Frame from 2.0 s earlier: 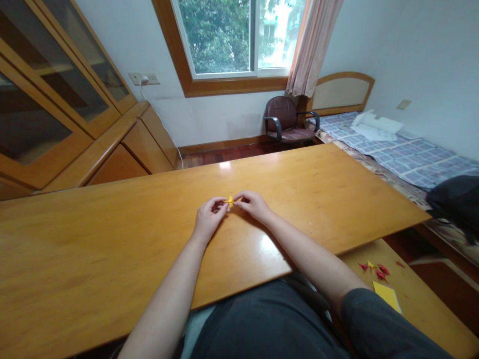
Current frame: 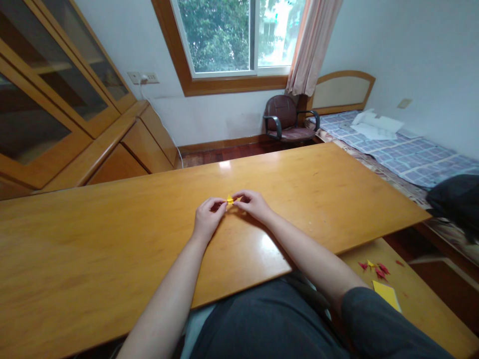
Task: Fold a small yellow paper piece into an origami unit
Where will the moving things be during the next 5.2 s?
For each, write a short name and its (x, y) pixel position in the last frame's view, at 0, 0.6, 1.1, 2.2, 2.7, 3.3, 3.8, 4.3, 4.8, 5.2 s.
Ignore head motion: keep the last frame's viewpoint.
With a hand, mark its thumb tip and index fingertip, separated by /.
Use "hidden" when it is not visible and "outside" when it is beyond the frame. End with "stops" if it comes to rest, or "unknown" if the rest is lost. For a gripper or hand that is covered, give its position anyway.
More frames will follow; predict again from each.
small yellow folded paper piece: (230, 201) (231, 202) (230, 202) (232, 202) (231, 203) (227, 200) (212, 194) (209, 194) (225, 200) (227, 201)
left hand: (226, 204)/(226, 205) (227, 205)/(226, 204) (227, 205)/(226, 205) (228, 205)/(228, 206) (228, 205)/(229, 206) (223, 202)/(224, 202) (210, 196)/(207, 195) (207, 196)/(204, 195) (222, 203)/(223, 203) (224, 206)/(225, 204)
right hand: (234, 204)/(232, 199) (235, 202)/(233, 200) (234, 202)/(233, 202) (235, 202)/(233, 203) (234, 202)/(232, 204) (235, 201)/(234, 188) (236, 200)/(235, 202) (235, 201)/(234, 202) (236, 198)/(234, 197) (236, 197)/(233, 198)

